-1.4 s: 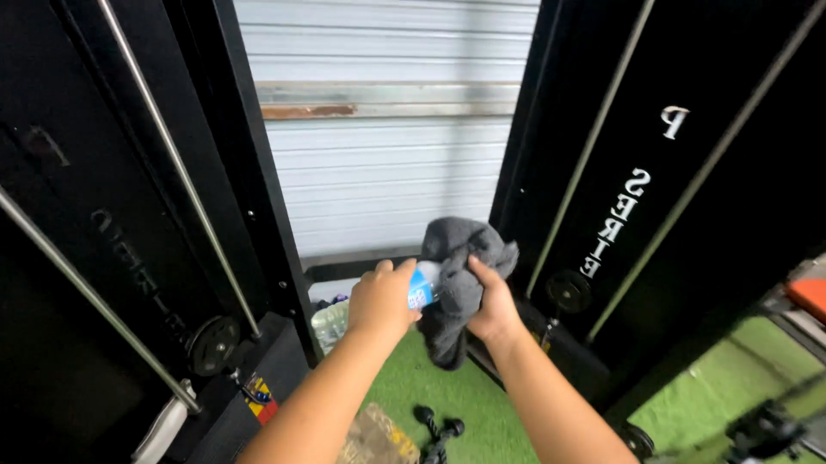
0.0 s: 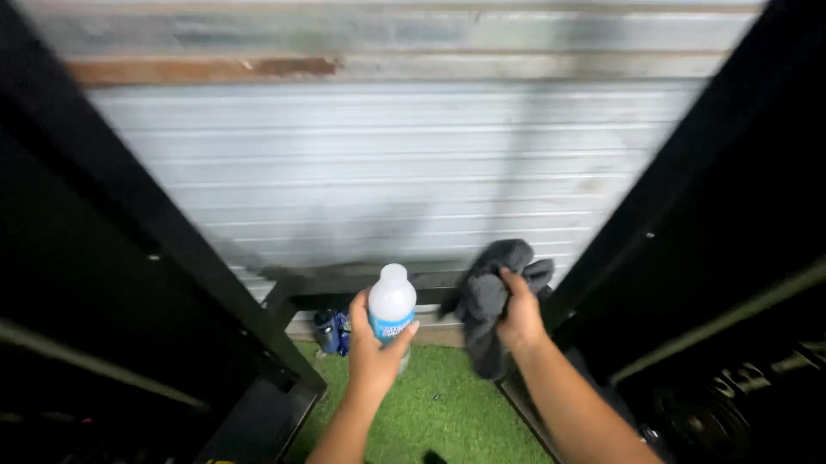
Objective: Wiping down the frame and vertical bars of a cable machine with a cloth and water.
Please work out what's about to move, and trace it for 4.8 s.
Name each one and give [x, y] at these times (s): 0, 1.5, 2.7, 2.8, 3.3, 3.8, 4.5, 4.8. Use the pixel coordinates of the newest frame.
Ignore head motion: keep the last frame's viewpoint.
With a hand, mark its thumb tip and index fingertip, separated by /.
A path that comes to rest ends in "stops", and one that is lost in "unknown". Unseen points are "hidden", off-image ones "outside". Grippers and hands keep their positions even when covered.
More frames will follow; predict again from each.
clear water bottle with blue label: [392, 317] [369, 324] [358, 337] [367, 327] [393, 318] [370, 339] [358, 346] [387, 336]
dark gray cloth: [493, 300] [503, 255] [454, 256] [496, 250] [475, 242] [501, 250] [412, 281] [513, 256]
left hand: [416, 326]/[375, 290] [390, 328]/[357, 310] [375, 344]/[344, 321] [386, 335]/[352, 312] [413, 325]/[385, 301] [389, 343]/[358, 324] [380, 355]/[349, 329] [406, 346]/[384, 320]
right hand: [501, 268]/[486, 268] [486, 267]/[505, 247] [457, 274]/[449, 248] [500, 265]/[497, 242] [454, 270]/[454, 239] [517, 251]/[527, 244] [437, 265]/[423, 257] [513, 248]/[522, 239]

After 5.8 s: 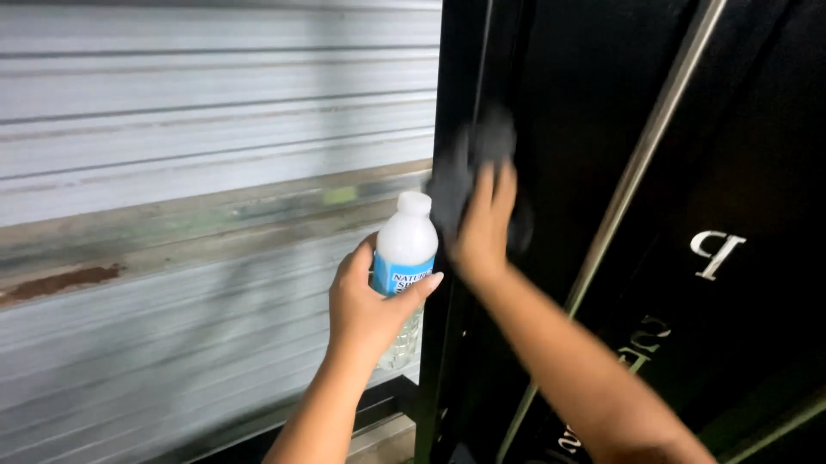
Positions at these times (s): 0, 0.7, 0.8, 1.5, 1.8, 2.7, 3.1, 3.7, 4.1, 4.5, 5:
clear water bottle with blue label: [404, 281] [353, 295] [333, 295] [303, 285] [291, 288] [309, 272] [345, 275] [346, 321] [376, 371] [376, 380] [394, 362]
dark gray cloth: [475, 178] [463, 30] outside outside outside [489, 50] [426, 296] [440, 107] [441, 344] [439, 392] [444, 295]
left hand: [435, 277]/[391, 231] [386, 285]/[333, 232] [364, 292]/[313, 231] [337, 282]/[282, 228] [324, 281]/[278, 232] [348, 257]/[296, 220] [377, 264]/[317, 222] [377, 314]/[325, 279] [399, 373]/[361, 339] [399, 388]/[365, 354] [417, 372]/[381, 337]
right hand: [447, 220]/[489, 163] [472, 28]/outside outside outside outside [418, 90]/[488, 26] [391, 299]/[433, 279] [408, 162]/[411, 101] [415, 373]/[409, 360] [441, 396]/[441, 373] [435, 294]/[466, 267]

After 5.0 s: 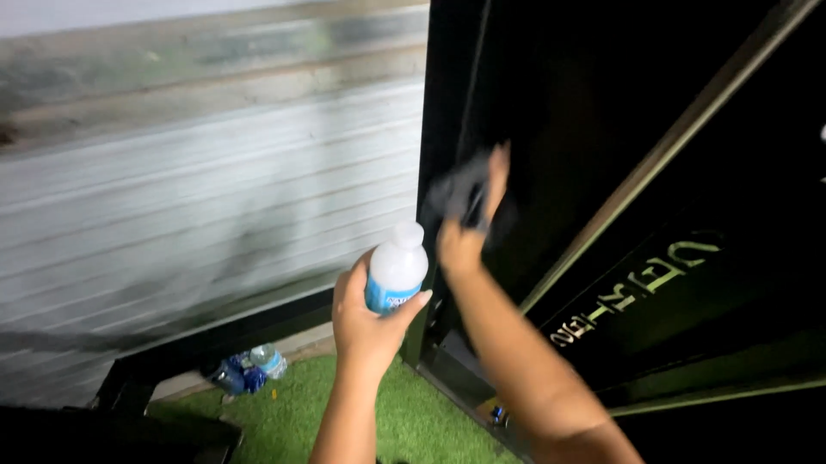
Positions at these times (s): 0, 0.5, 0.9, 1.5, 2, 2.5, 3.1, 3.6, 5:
clear water bottle with blue label: [395, 281] [399, 239] [477, 190] [717, 102] [591, 314] outside hidden hidden hidden
dark gray cloth: [467, 196] outside hidden hidden outside [575, 263] outside hidden hidden
left hand: [425, 294]/[378, 249] [446, 240]/[370, 156] [578, 182]/[426, 40] outside [816, 369]/[559, 39] outside/[572, 378] unknown
right hand: [455, 194]/[502, 158] outside unknown

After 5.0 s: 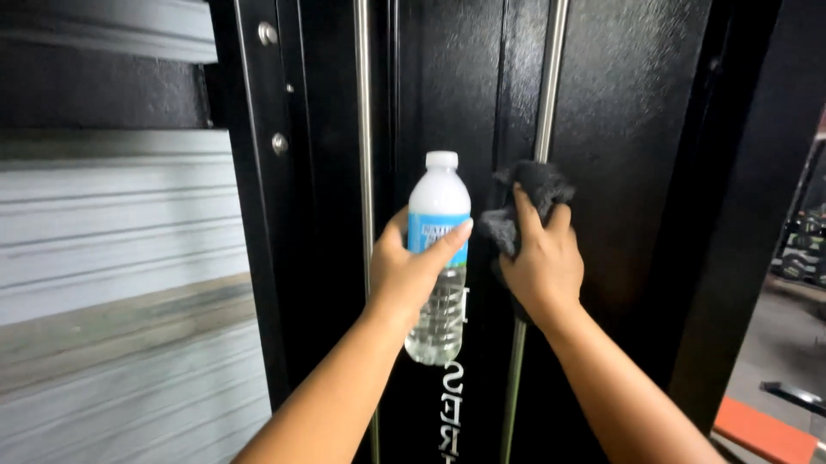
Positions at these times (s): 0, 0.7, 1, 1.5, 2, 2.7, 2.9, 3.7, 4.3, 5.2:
clear water bottle with blue label: [438, 258] [433, 255] [444, 278] [442, 317] [444, 357] [432, 364] [429, 367] [412, 367] [335, 380] [321, 460]
dark gray cloth: [527, 213] [539, 290] [541, 309] [543, 297] [533, 409] [524, 407] [534, 411] [525, 362] [409, 205] [444, 462]
left hand: [465, 225]/[438, 206] [454, 233]/[434, 207] [471, 264]/[443, 232] [470, 313]/[432, 277] [471, 361]/[433, 322] [457, 361]/[423, 328] [452, 361]/[417, 327] [437, 361]/[403, 329] [360, 376]/[331, 342] [347, 455]/[315, 421]
right hand: [505, 256]/[520, 182] [512, 283]/[512, 269] [532, 295]/[534, 283] [528, 288]/[539, 271] [526, 403]/[541, 397] [511, 419]/[525, 402] [525, 411]/[539, 390] [510, 369]/[537, 356] [387, 205]/[421, 168] outside/[449, 453]

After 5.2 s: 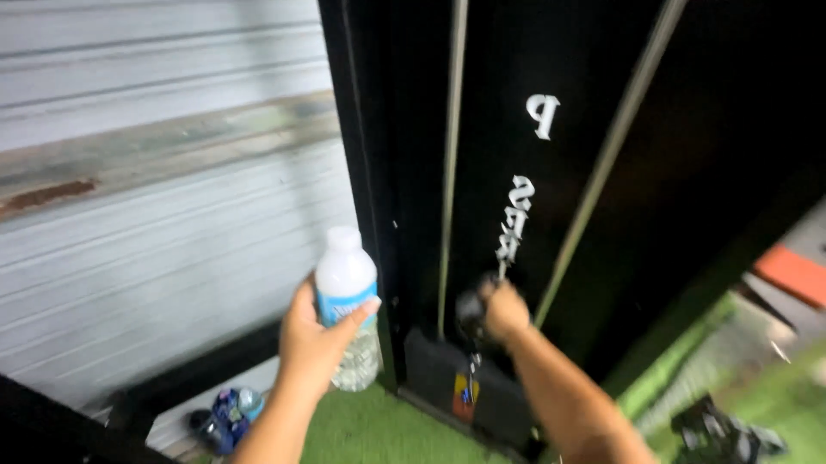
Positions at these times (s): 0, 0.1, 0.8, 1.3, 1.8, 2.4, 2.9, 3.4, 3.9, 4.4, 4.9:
clear water bottle with blue label: [348, 308] [350, 312] [479, 354] [558, 377] [649, 370] [717, 352] [604, 414] [699, 327] [654, 286] [639, 318] [733, 249]
dark gray cloth: [478, 303] [502, 284] [662, 235] [753, 238] outside outside outside [747, 43] outside outside [689, 190]
left hand: [374, 307]/[341, 269] [376, 313]/[340, 273] [510, 379]/[475, 300] [590, 402]/[538, 312] [696, 398]/[636, 300] [787, 363]/[686, 255] [667, 386]/[570, 270] [786, 321]/[656, 204] [746, 272]/[599, 167] [717, 313]/[585, 190] [821, 229]/[699, 144]
right hand: [491, 310]/[484, 295] [518, 293]/[511, 273] [670, 280]/[665, 221] [733, 273]/[779, 221] outside outside outside [764, 79]/[759, 64] outside outside [649, 225]/[708, 174]

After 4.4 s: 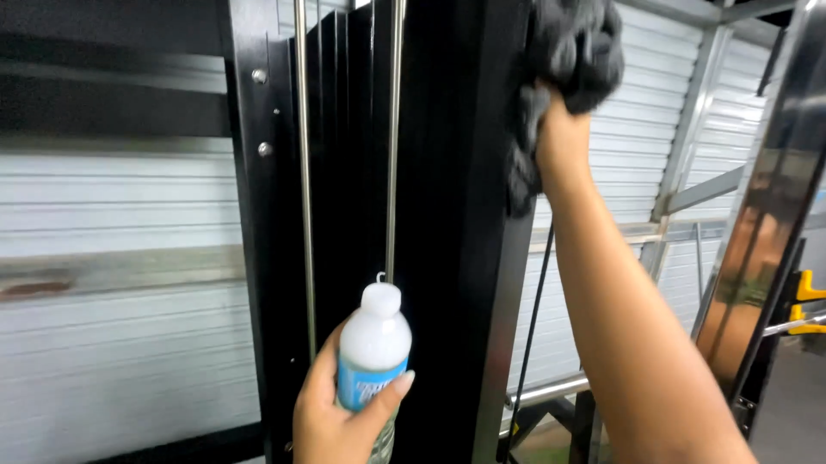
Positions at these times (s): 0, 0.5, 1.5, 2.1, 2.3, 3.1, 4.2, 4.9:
clear water bottle with blue label: [372, 384] [421, 350] [433, 428] [454, 458] [447, 460] [504, 442] [482, 446] outside
dark gray cloth: [565, 77] [486, 337] [506, 411] [574, 251] [544, 293] [628, 271] [566, 319] outside
left hand: [404, 380]/[356, 316] [453, 341]/[407, 299] [467, 426]/[423, 370] [486, 455]/[441, 398] [478, 458]/[433, 403] [528, 442]/[487, 402] [502, 445]/[457, 422] outside
right hand: [546, 85]/[542, 71] [465, 359]/[495, 327] [510, 431]/[507, 402] [570, 262]/[602, 228] [527, 308]/[561, 279] [616, 269]/[641, 254] [551, 331]/[552, 319] outside

